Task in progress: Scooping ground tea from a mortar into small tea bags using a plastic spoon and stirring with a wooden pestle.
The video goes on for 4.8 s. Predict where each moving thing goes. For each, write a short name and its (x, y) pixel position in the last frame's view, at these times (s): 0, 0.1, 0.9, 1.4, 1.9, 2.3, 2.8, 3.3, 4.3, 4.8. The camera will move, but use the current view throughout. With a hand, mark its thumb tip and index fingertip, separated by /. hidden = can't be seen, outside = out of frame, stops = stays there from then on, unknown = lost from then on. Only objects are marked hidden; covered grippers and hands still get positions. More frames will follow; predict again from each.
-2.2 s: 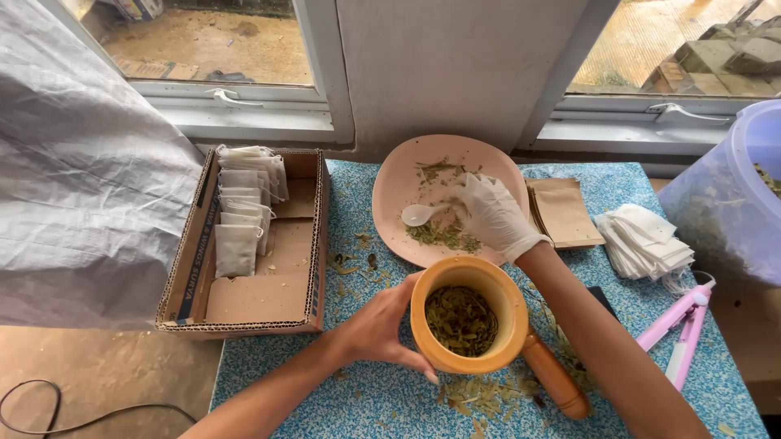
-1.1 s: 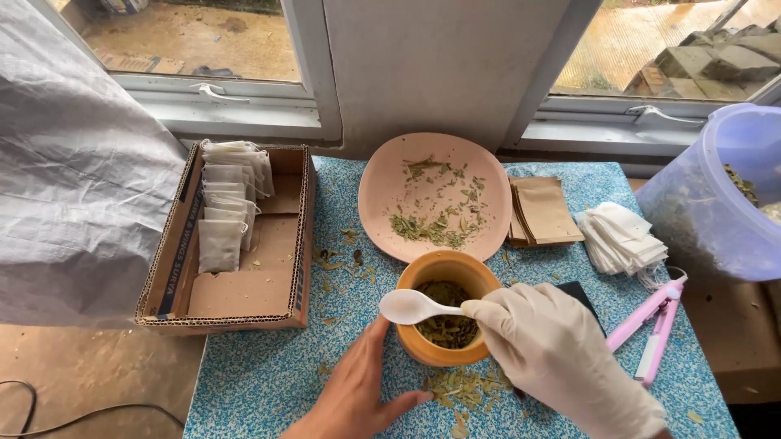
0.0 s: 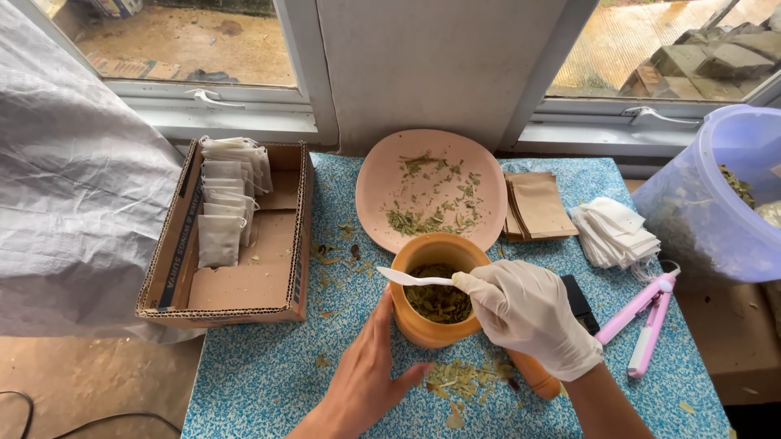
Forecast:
white plastic spoon: (422, 280) (422, 280) (463, 271) (442, 266) (451, 286) (453, 273) (450, 277) (447, 296) (459, 279) (471, 255)
left hand: (430, 366)/(390, 287) (429, 365)/(390, 286) (439, 360)/(397, 264) (434, 347)/(412, 250) (435, 353)/(411, 246) (434, 352)/(412, 246) (443, 352)/(410, 238) (438, 347)/(413, 247) stops
right hand: (477, 285)/(457, 273) (476, 284)/(457, 271) (509, 282)/(498, 276) (464, 272)/(451, 263) (468, 291)/(475, 287) (480, 283)/(487, 284) (467, 286)/(477, 291) (468, 292)/(480, 309) (470, 266)/(464, 277) (493, 237)/(477, 250)

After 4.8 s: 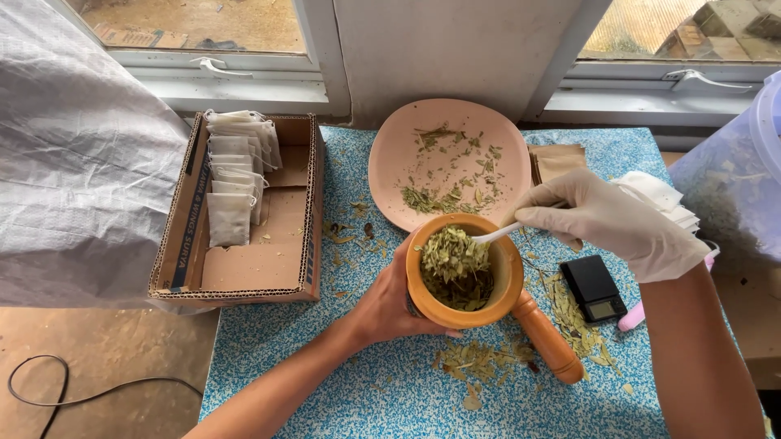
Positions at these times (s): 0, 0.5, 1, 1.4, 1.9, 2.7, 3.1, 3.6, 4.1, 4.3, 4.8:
white plastic spoon: (491, 237) (508, 175) (491, 161) (459, 250) (468, 260) (482, 255) (498, 232) (510, 173) (487, 192) (463, 248) (463, 259)
right hand: (516, 218)/(498, 232) (536, 165)/(519, 170) (531, 168)/(513, 160) (490, 261)/(473, 251) (496, 262)/(489, 272) (503, 235)/(500, 254) (525, 212)/(514, 233) (546, 162)/(530, 170) (544, 198)/(524, 189) (501, 264)/(483, 254) (496, 265)/(486, 271)

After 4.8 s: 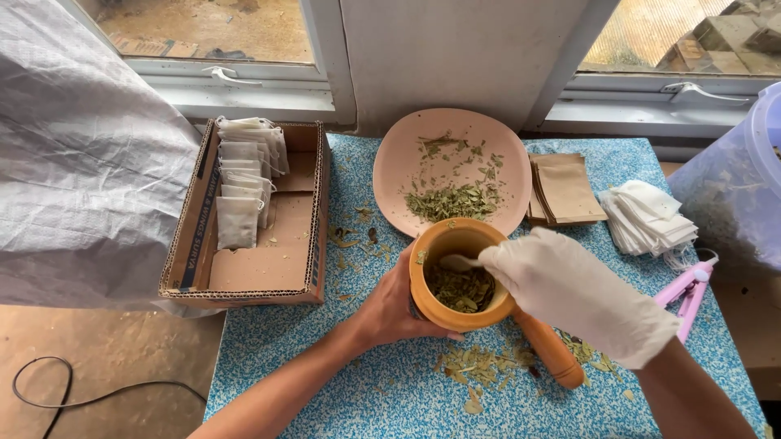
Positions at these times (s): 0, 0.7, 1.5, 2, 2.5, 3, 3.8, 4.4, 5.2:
white plastic spoon: (466, 262) (482, 282) (497, 244) (516, 198) (484, 188) (465, 251) (478, 271) (478, 288) (488, 261)
right hand: (498, 269)/(488, 275) (495, 265)/(489, 283) (523, 223)/(520, 247) (549, 183)/(526, 198) (519, 185)/(502, 181) (498, 270)/(479, 249) (504, 276)/(511, 286) (494, 271)/(489, 290) (515, 237)/(505, 260)

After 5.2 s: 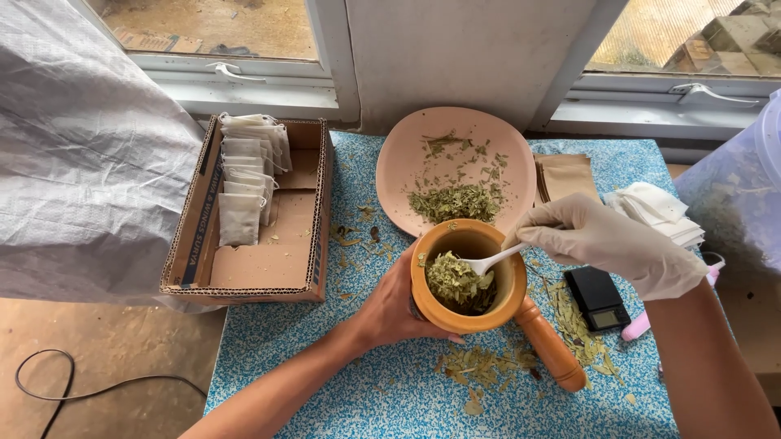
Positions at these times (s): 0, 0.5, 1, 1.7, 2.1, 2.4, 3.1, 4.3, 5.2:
white plastic spoon: (491, 261) (512, 197) (490, 175) (465, 256) (474, 269) (477, 297) (487, 258) (493, 263) (473, 268)
left hand: (457, 340)/(435, 235) (447, 348)/(432, 233) (411, 305)/(424, 231) (414, 297)/(427, 243) (412, 299)/(426, 243) (412, 298)/(430, 242) (411, 297)/(429, 242) (438, 320)/(429, 239) (437, 322)/(430, 241)
right hand: (519, 238)/(508, 260) (554, 180)/(531, 194) (522, 180)/(510, 169) (494, 267)/(479, 258) (502, 273)/(504, 287) (500, 287)/(524, 308) (521, 228)/(517, 254) (556, 253)/(532, 249) (503, 274)/(498, 276)

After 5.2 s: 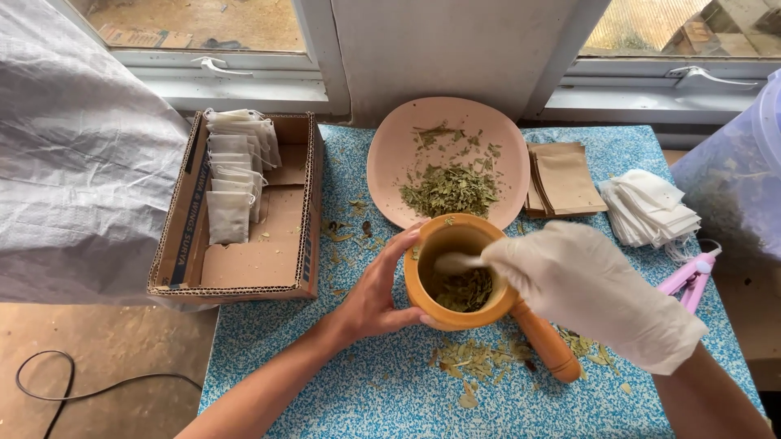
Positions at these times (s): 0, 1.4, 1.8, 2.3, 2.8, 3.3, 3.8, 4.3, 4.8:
white plastic spoon: (465, 262) (495, 228) (503, 164) (479, 254) (473, 250) (468, 292) (474, 277) (483, 255) (509, 171)
right hand: (495, 267)/(491, 270) (536, 196)/(538, 230) (542, 165)/(525, 164) (539, 260)/(512, 244) (516, 254)/(503, 255) (497, 288)/(522, 307) (500, 254)/(491, 276) (522, 216)/(540, 249) (562, 157)/(537, 168)

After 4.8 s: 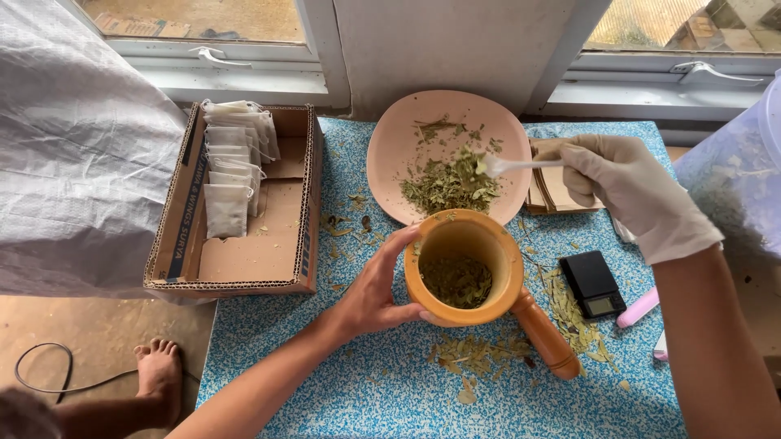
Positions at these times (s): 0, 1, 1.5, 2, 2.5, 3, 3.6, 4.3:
white plastic spoon: (510, 165) (469, 252) (458, 286) (468, 283) (487, 237) (498, 155) (472, 253) (474, 267)
right hand: (565, 151)/(539, 162) (510, 263)/(502, 250) (481, 288)/(503, 298) (486, 267)/(489, 286) (528, 206)/(513, 230) (545, 166)/(528, 156) (518, 262)/(497, 251) (511, 284)/(516, 289)

